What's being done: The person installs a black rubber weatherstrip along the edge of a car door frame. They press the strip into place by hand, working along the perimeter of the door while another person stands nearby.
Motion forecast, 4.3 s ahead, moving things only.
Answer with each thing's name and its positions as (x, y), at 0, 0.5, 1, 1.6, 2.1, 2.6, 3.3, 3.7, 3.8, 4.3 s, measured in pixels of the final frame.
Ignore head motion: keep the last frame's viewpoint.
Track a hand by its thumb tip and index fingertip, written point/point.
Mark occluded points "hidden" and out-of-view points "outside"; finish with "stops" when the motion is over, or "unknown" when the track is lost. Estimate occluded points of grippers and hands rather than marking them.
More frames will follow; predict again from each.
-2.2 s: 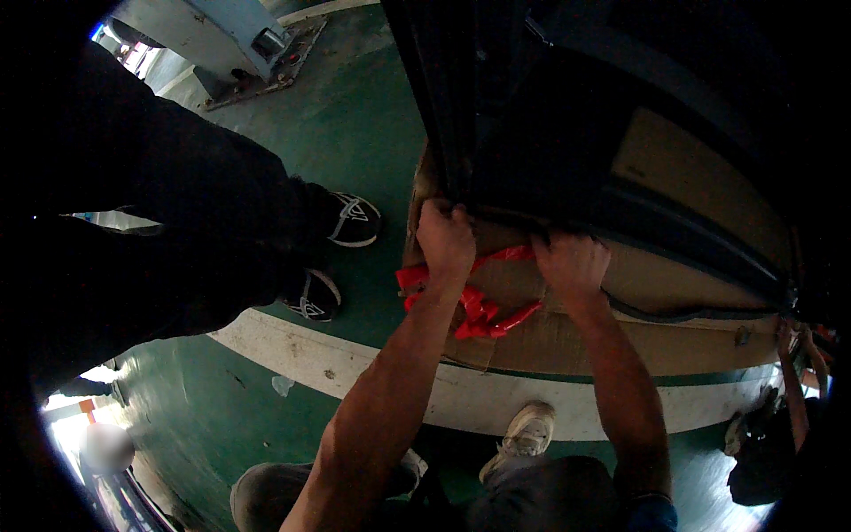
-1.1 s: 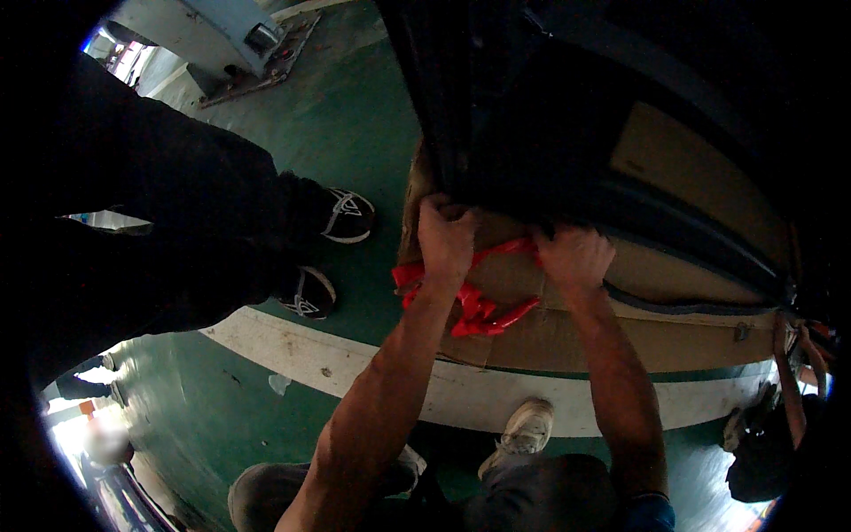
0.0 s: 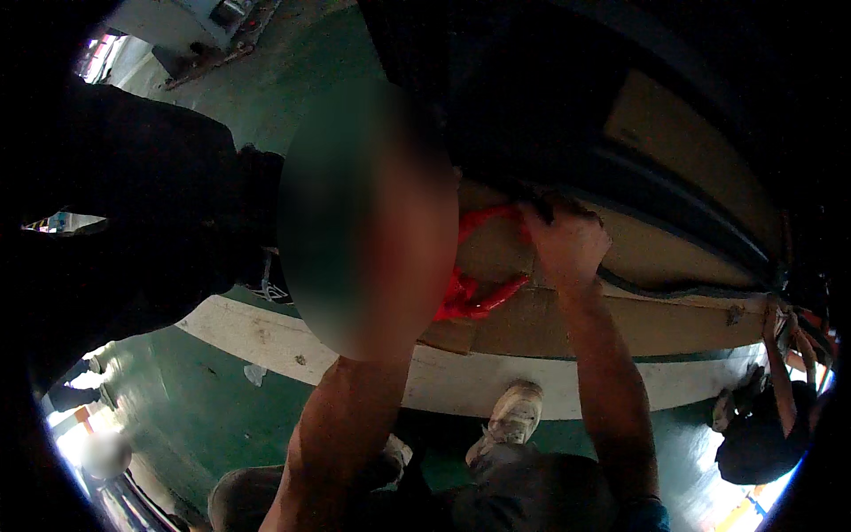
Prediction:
left hand: (452, 172)/(424, 165) (454, 167)/(423, 159) (456, 170)/(434, 166) (453, 167)/(433, 159) (411, 163)/(404, 156) (457, 166)/(460, 153) (443, 207)/(445, 183) (445, 172)/(455, 153) (445, 170)/(449, 158) (473, 176)/(488, 151)

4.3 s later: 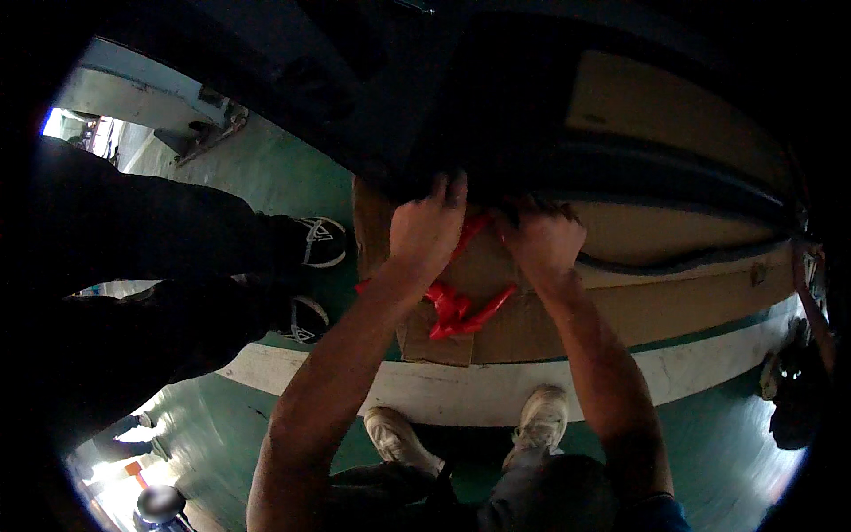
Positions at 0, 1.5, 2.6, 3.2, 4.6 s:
black rubber weatherstrip: (598, 265) (613, 269) (572, 264) (605, 268) (605, 212)
red backing tape: (448, 306) (657, 364) (608, 348) (571, 290) (703, 314)
left hand: (447, 203)/(456, 177) (469, 203)/(471, 193) (460, 206)/(451, 191) stops
right hand: (501, 207)/(515, 196) (686, 468)/(683, 449) (556, 237)/(547, 236) (586, 310)/(594, 305) (624, 223)/(637, 220)

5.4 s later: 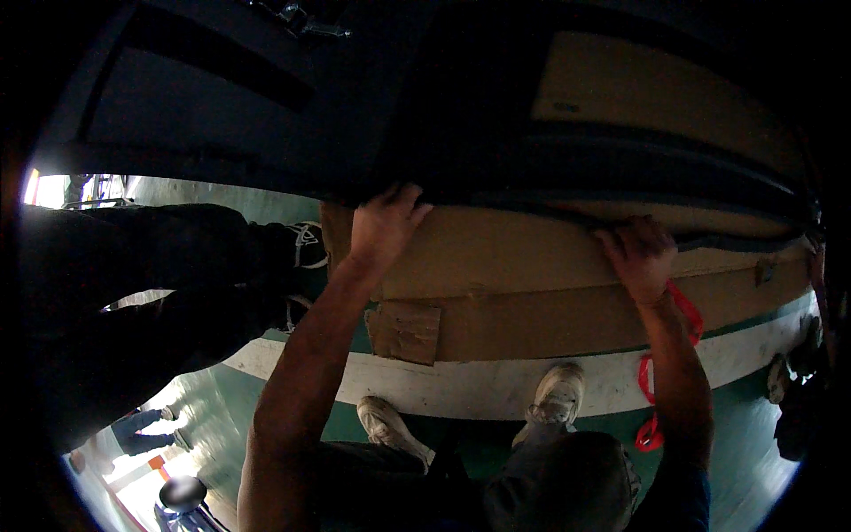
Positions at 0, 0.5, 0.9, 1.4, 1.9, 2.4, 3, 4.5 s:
black rubber weatherstrip: (572, 217) (568, 201) (570, 202) (582, 198) (577, 202) (562, 208) (571, 213) (686, 250)
red backing tape: (691, 319) (691, 319) (691, 319) (691, 319) (691, 319) (691, 319) (691, 319) (659, 271)
left hand: (425, 207)/(414, 193) (436, 210)/(413, 194) (451, 205)/(415, 195) (488, 201)/(478, 189) (500, 209)/(502, 189) (426, 212)/(429, 197) (472, 253)/(467, 231) (591, 220)/(578, 210)
right hand: (605, 232)/(619, 232) (606, 213)/(621, 208) (605, 211)/(622, 217) (603, 212)/(620, 215) (599, 213)/(616, 217) (604, 217)/(620, 212) (615, 230)/(625, 215) (656, 285)/(664, 269)

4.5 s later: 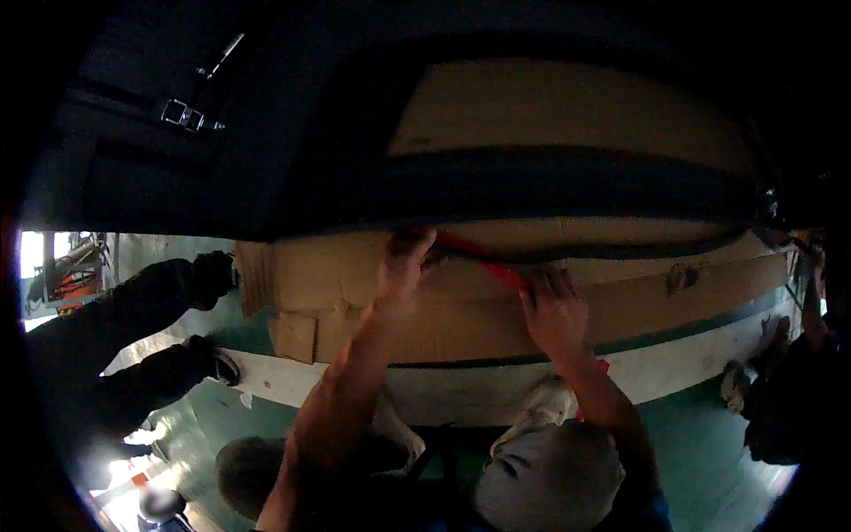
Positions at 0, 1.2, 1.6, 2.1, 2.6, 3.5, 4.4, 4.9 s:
black rubber weatherstrip: (558, 254) (537, 248) (521, 230) (528, 226) (533, 227) (628, 232) (620, 242) (615, 233)
red backing tape: (512, 278) (609, 367) (609, 367) (609, 367) (609, 367) (627, 365) (688, 345) (688, 345)
left hand: (434, 234)/(429, 226) (435, 230)/(428, 219) (416, 238)/(413, 230) (404, 228)/(408, 223) (380, 216)/(382, 212) (445, 210)/(444, 206) (441, 211)/(441, 205) (453, 210)/(449, 201)
right hand: (528, 293)/(536, 276) (587, 259)/(592, 238) (589, 238)/(595, 225) (589, 237)/(596, 226) (586, 237)/(592, 225) (624, 284)/(625, 270) (659, 259)/(660, 238) (653, 253)/(656, 244)

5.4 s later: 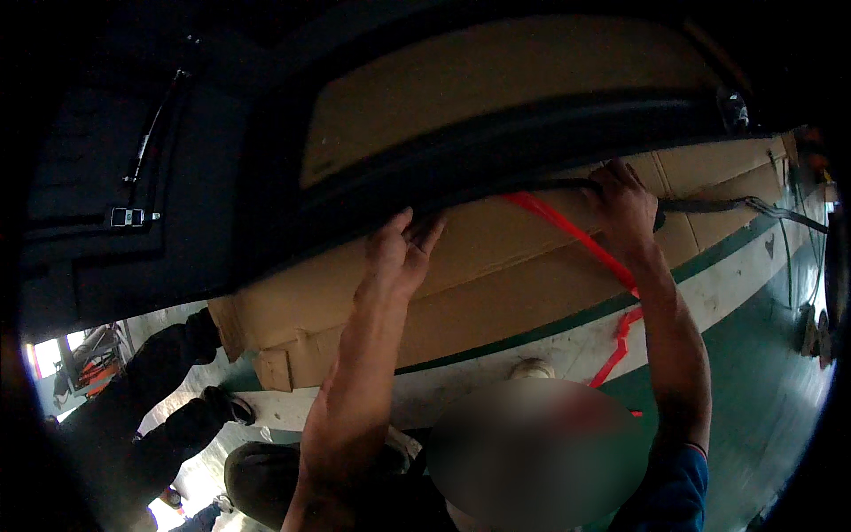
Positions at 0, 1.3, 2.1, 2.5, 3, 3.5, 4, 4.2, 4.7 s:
black rubber weatherstrip: (545, 184) (593, 180) (630, 196) (597, 198) (600, 178) (615, 163) (611, 160) stops
red backing tape: (630, 315) (567, 221) (725, 266) (702, 266) stops
left hand: (406, 208)/(411, 197) (444, 198)/(447, 205) (442, 197)/(436, 195) (427, 192)/(429, 184) (442, 191)/(448, 191) (494, 190)/(494, 184) (496, 185)/(492, 176) (490, 193)/(486, 185) (438, 224)/(430, 211)
right hand: (591, 188)/(595, 174) (595, 240)/(605, 218) (751, 243)/(751, 243) (658, 214)/(653, 192) (665, 185)/(667, 174) (659, 167)/(664, 158) stops

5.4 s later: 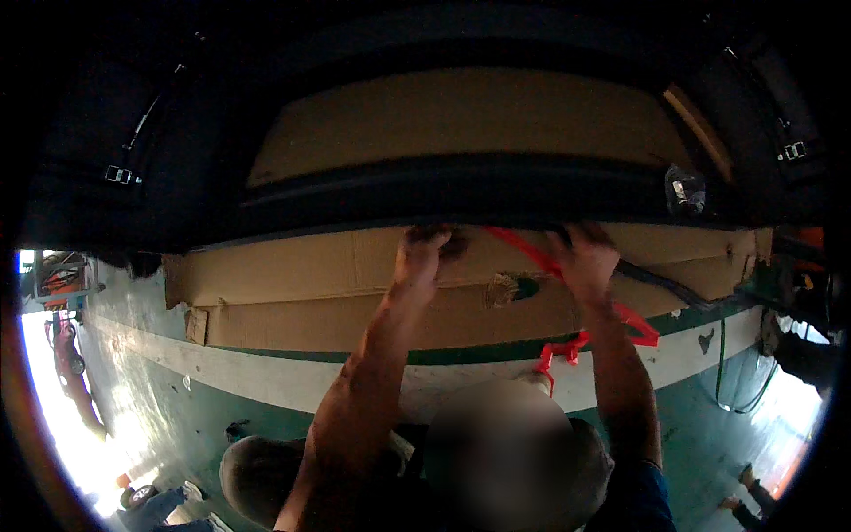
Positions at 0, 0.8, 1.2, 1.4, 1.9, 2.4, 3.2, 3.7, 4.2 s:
black rubber weatherstrip: (532, 223) (604, 263) (583, 263) (583, 251) (570, 232) (569, 220) (574, 223) (552, 225) (551, 222)
left hand: (448, 228)/(452, 217) (449, 215)/(448, 207) (455, 213)/(457, 207) (449, 214)/(449, 206) (450, 214)/(453, 211) (451, 213)/(454, 209) (520, 208)/(522, 204) (372, 208)/(378, 208) (275, 217)/(281, 221)
right hand: (558, 235)/(568, 226) (559, 280)/(567, 269) (676, 335)/(676, 326) (653, 295)/(661, 268) (608, 252)/(616, 242) (608, 230)/(617, 231) (607, 235)/(615, 230) (611, 239)/(621, 235) (615, 238)/(624, 227)

